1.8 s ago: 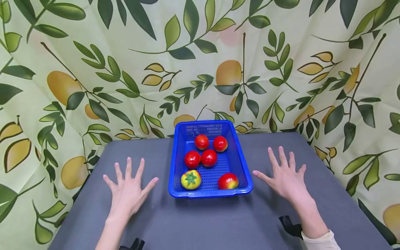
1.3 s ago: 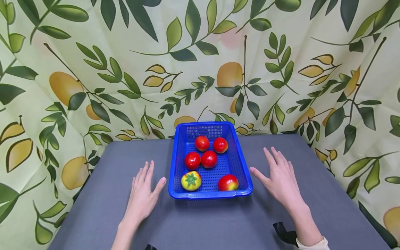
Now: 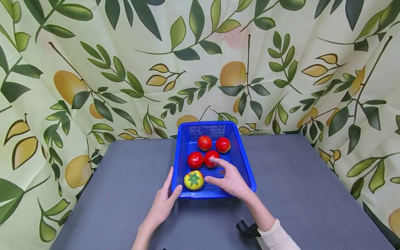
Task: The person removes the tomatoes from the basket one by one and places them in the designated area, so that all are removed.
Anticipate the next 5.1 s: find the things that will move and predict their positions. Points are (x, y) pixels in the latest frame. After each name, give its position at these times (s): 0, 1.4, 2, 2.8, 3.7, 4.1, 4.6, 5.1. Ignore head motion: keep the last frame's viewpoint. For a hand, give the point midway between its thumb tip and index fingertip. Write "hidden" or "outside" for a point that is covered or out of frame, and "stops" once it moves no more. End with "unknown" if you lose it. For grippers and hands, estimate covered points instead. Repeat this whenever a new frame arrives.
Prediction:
right hand: (209, 170) (196, 177) (196, 181) (196, 181) (196, 181) (195, 178) (196, 175) (198, 173)

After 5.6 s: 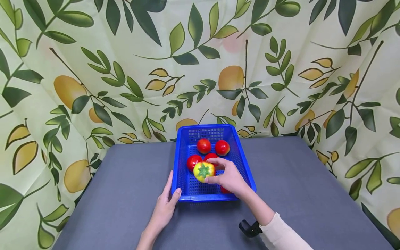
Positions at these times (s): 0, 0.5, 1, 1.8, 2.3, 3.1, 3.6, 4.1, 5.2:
yellow-red tomato with green stem: (204, 172) (233, 155) (263, 151) (262, 161) stops
right hand: (207, 172) (237, 156) (271, 152) (267, 160) (269, 158) (267, 158) (267, 159) (278, 159) (232, 173)

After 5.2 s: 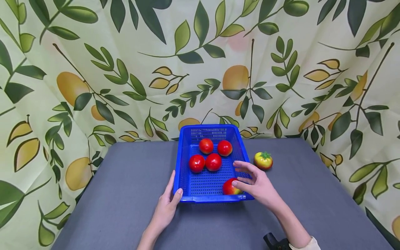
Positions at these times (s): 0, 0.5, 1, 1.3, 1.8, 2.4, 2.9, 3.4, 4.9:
yellow-red tomato with green stem: (233, 187) (230, 185) (227, 183) (226, 181) (218, 187) (214, 189) (213, 189) (214, 188) (215, 172)
right hand: (236, 174) (228, 178) (221, 176) (221, 178) (215, 182) (213, 187) (214, 189) (214, 188) (218, 173)

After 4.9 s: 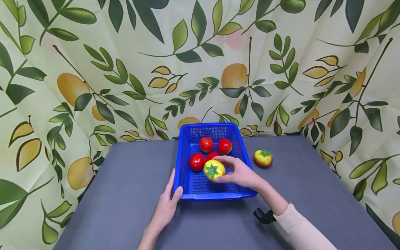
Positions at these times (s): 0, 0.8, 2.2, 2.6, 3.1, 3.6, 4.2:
yellow-red tomato with green stem: (214, 170) (250, 163) (285, 157) (282, 158) stops
right hand: (217, 171) (255, 162) (293, 157) (289, 156) stops

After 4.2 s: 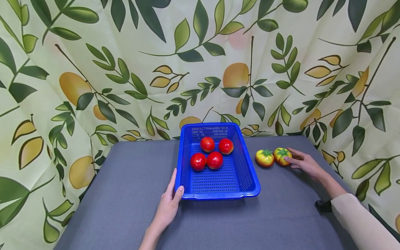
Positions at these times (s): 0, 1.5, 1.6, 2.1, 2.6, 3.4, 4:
right hand: (291, 154) (295, 157) (295, 157) (300, 161) (295, 162) (256, 155) (219, 146)

